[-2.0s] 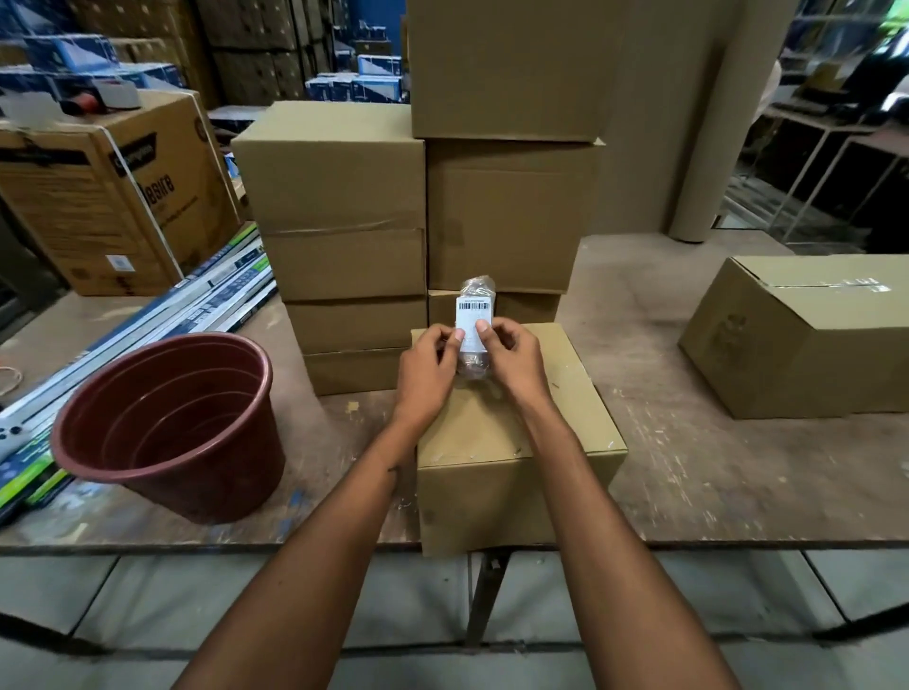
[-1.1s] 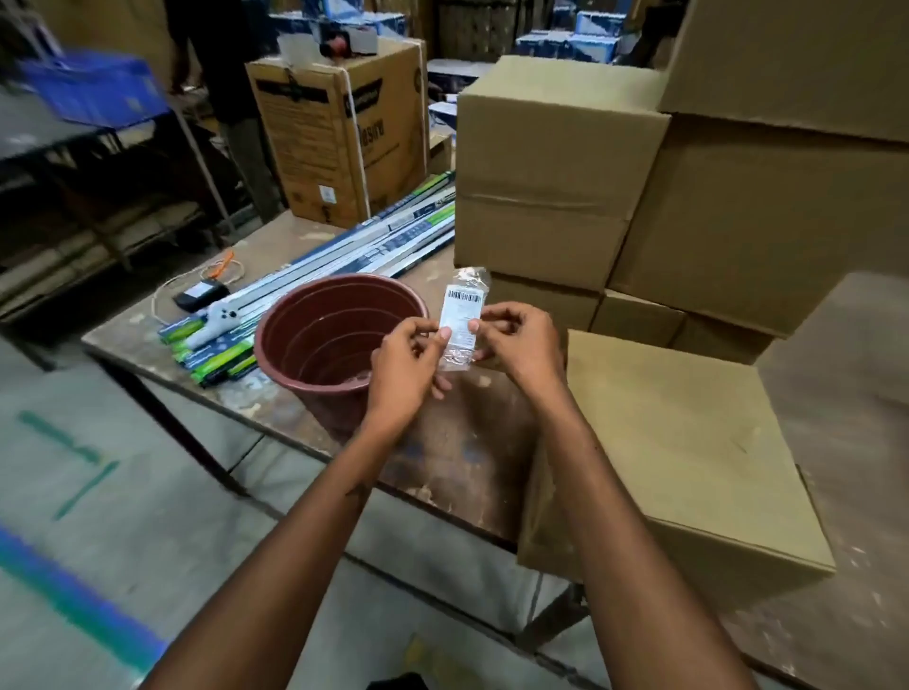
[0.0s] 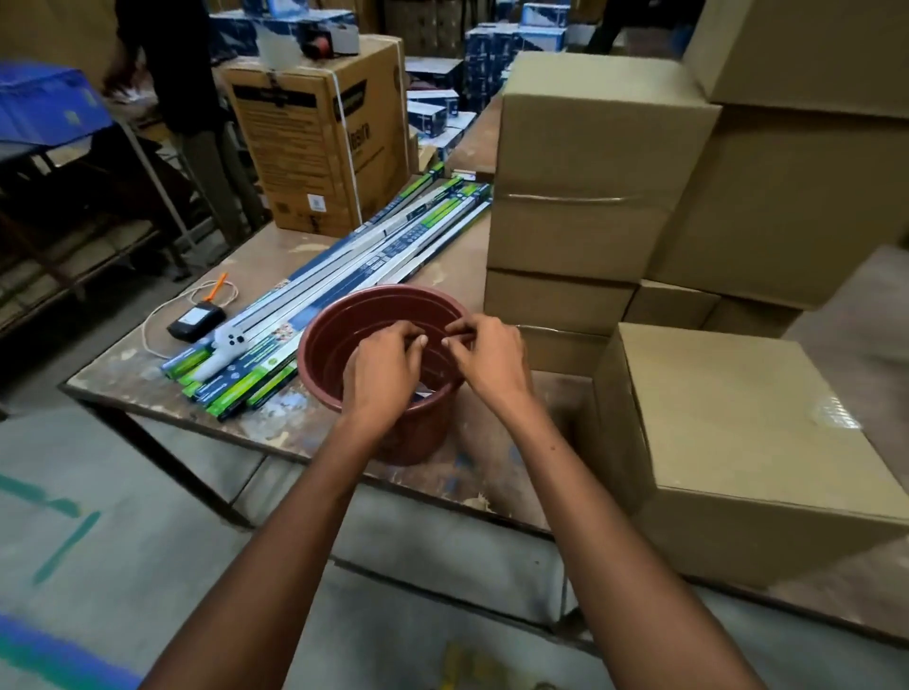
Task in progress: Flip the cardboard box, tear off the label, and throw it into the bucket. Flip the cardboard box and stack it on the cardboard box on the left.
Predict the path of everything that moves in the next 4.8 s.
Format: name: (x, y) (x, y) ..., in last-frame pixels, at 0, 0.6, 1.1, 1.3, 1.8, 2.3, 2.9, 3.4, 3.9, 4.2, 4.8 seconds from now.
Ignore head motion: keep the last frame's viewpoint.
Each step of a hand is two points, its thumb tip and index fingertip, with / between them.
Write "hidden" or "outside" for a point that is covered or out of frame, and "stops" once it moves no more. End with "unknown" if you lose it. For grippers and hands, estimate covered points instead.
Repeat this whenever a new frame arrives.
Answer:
plain cardboard box: (739, 448) (739, 448) (711, 450) (705, 453) (693, 413) (680, 429) (666, 205) outside outside outside outside
left hand: (422, 329)/(419, 327) (657, 402)/(623, 357) (710, 412)/(635, 350) (710, 404)/(613, 363) (665, 405)/(596, 345) (642, 458)/(579, 384) (625, 273)/(496, 172) outside outside outside outside
right hand: (444, 335)/(447, 328) (685, 371)/(680, 354) (801, 407)/(804, 383) (800, 407)/(834, 385) (779, 411)/(870, 392) (788, 467)/(902, 430) (872, 277)/outside outside outside outside outside

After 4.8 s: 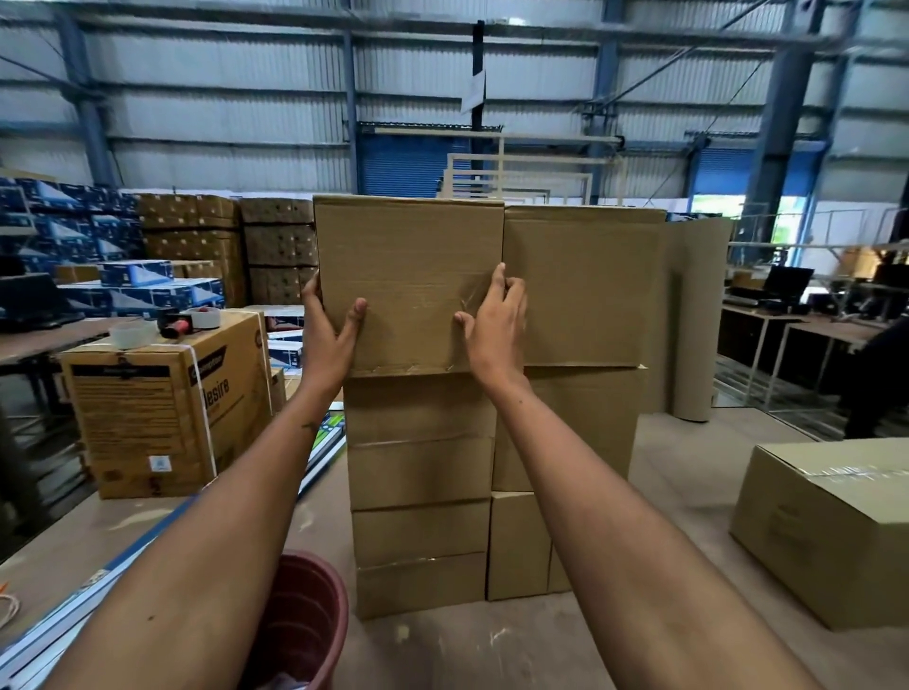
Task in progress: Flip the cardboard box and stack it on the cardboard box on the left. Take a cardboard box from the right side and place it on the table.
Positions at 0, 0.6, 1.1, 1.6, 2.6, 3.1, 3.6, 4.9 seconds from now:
plain cardboard box: (411, 286) (406, 328) stops
taped cardboard box with a scuffed side: (831, 526) (831, 526) (831, 526) (831, 526) (831, 526) outside outside outside
left hand: (366, 294)/(325, 269) (373, 318)/(317, 283) (538, 461)/(531, 412) (711, 540)/(703, 497) (889, 549)/(873, 511) (801, 553)/(796, 510) (801, 545)/(759, 505) outside/(533, 645)
right hand: (461, 308)/(509, 264) (458, 333)/(494, 286) (554, 447)/(560, 407) (724, 536)/(731, 501) outside/(895, 512) (890, 485)/outside (893, 484)/outside (708, 683)/(729, 686)

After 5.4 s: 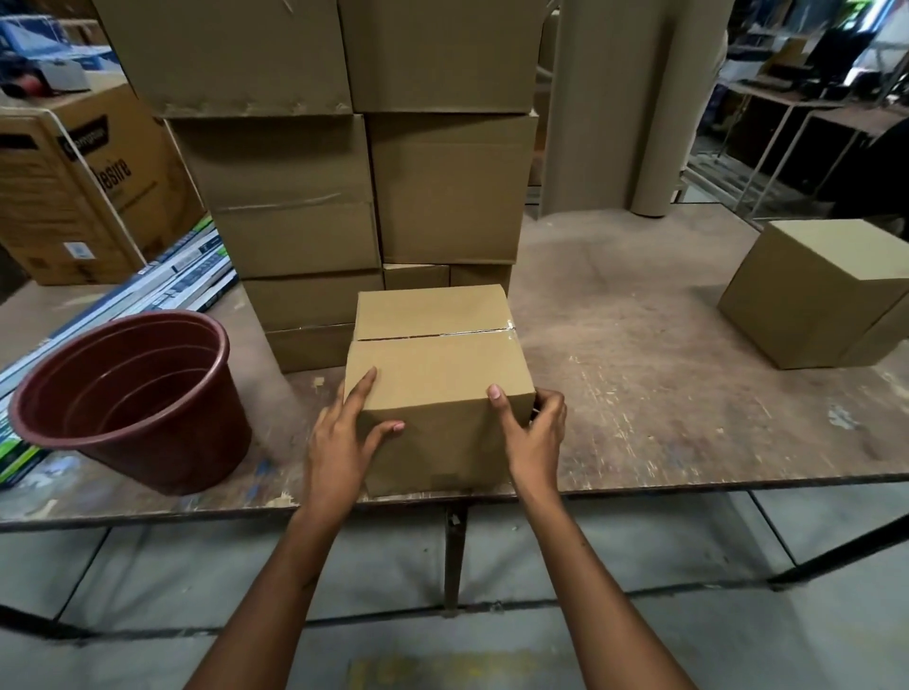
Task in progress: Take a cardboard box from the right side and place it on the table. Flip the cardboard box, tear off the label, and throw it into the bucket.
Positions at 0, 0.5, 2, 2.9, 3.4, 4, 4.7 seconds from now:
taped cardboard box with a scuffed side: (438, 387) (439, 387) (382, 391) (424, 375) (411, 380) (376, 395) (373, 396)
white barcode label with clear tape: hidden hidden hidden (527, 402) (482, 382) (424, 384) (419, 378)
left hand: (400, 417)/(371, 363) (411, 424)/(370, 365) (313, 400)/(297, 376) (359, 421)/(321, 385) (329, 446)/(305, 420) (320, 449)/(274, 396) (405, 406)/(401, 364)
right hand: (496, 385)/(527, 390) (493, 414)/(531, 388) (423, 396)/(437, 358) (404, 359)/(450, 313) (334, 401)/(359, 344) (309, 432)/(297, 393) (415, 381)/(437, 365)

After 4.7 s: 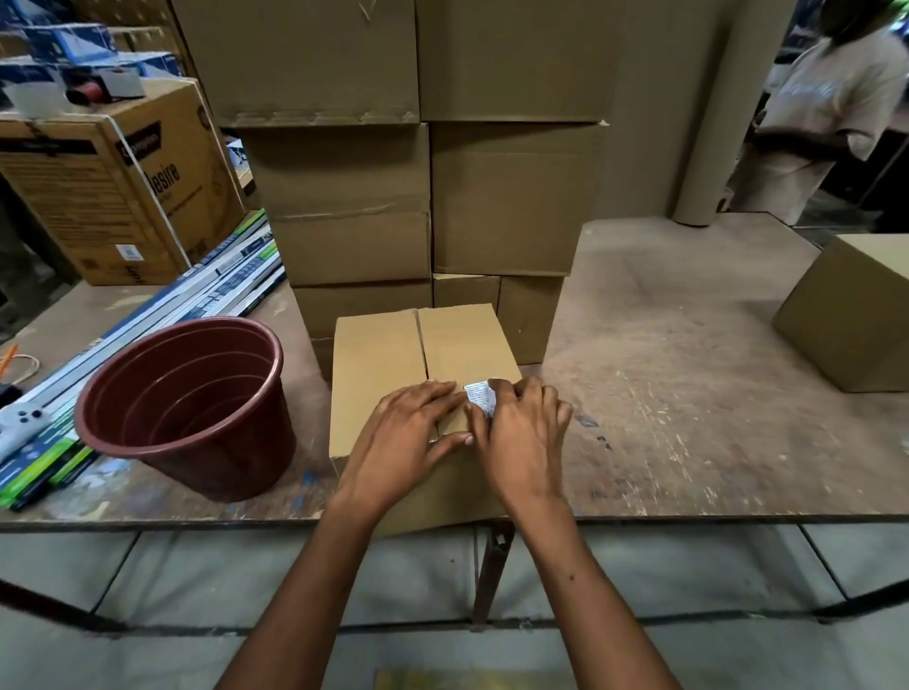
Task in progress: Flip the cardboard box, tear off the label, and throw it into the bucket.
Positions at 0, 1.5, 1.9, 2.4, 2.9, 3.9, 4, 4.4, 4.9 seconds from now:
white barcode label with clear tape: (483, 397) (507, 380) (467, 381) (385, 390) (232, 396) (197, 378) (195, 374) (185, 368) (200, 363)
left hand: (470, 427)/(462, 381) (480, 439)/(465, 389) (440, 393)/(433, 397) (351, 382)/(349, 385) (194, 398)/(190, 395) (157, 378)/(154, 376) (146, 376)/(148, 375) (150, 382)/(144, 369) (159, 375)/(159, 367)
right hand: (479, 400)/(499, 383) (502, 370)/(495, 358) (468, 372)/(471, 371) (417, 385)/(431, 364) (279, 379)/(283, 375) (235, 357)/(232, 355) (229, 346)/(232, 347) (221, 354)/(228, 349) (240, 346)/(232, 337)

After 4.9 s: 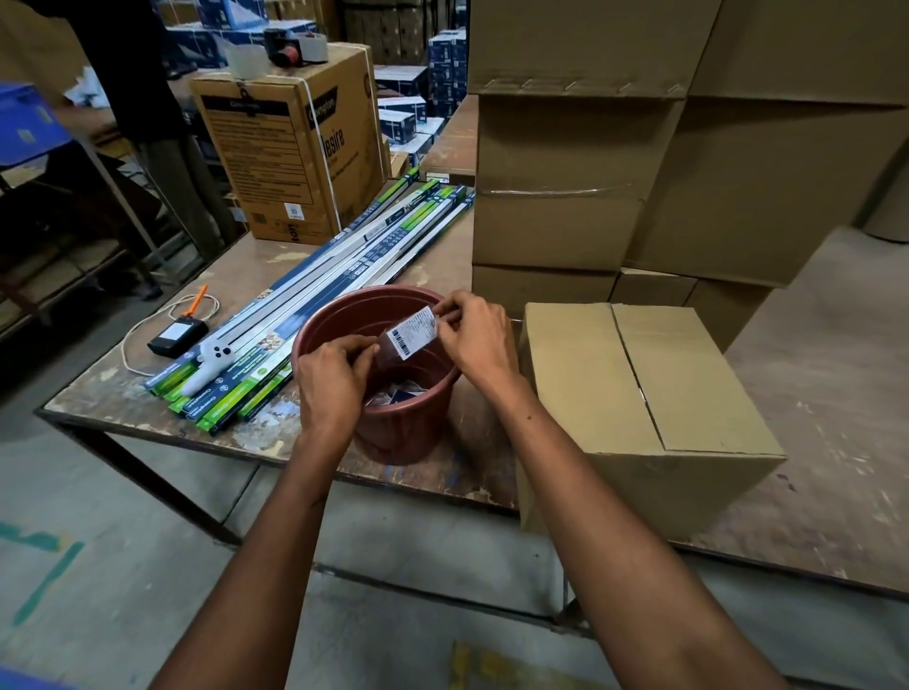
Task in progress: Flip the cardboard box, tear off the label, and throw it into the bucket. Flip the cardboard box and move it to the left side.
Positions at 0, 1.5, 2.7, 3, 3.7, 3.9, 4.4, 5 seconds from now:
white barcode label with clear tape: (412, 333) (402, 367) hidden hidden hidden hidden hidden hidden
left hand: (373, 339)/(370, 330) (385, 334)/(381, 326) (532, 350)/(531, 335) (617, 379)/(593, 350) (645, 400)/(635, 387) (648, 413)/(635, 396) (641, 405)/(635, 386) (649, 379)/(573, 344)
right hand: (443, 320)/(438, 311) (421, 341)/(409, 332) (546, 344)/(545, 333) (646, 415)/(650, 382) (668, 431)/(662, 393) (683, 434)/(684, 395) (722, 433)/(718, 388) (717, 393)/(733, 365)

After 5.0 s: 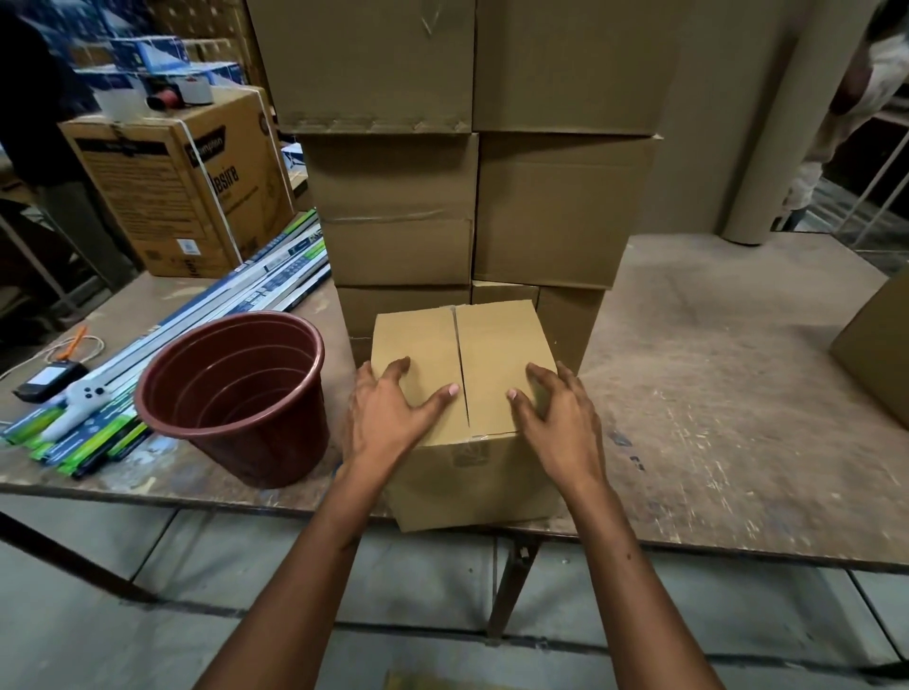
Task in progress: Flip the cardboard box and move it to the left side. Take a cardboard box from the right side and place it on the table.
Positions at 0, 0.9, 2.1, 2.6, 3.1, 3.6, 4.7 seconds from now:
taped cardboard box with a scuffed side: (466, 410) (457, 391) (460, 400) (429, 383) (430, 377) (430, 377) hidden
left hand: (455, 377)/(405, 352) (373, 371)/(379, 352) (395, 396)/(383, 397) (366, 383)/(360, 378) (417, 401)/(398, 359) (599, 429)/(608, 387) outside
right hand: (512, 384)/(533, 358) (389, 379)/(405, 343) (510, 432)/(533, 392) (482, 411)/(503, 366) (508, 402)/(529, 362) (629, 442)/(651, 407) outside

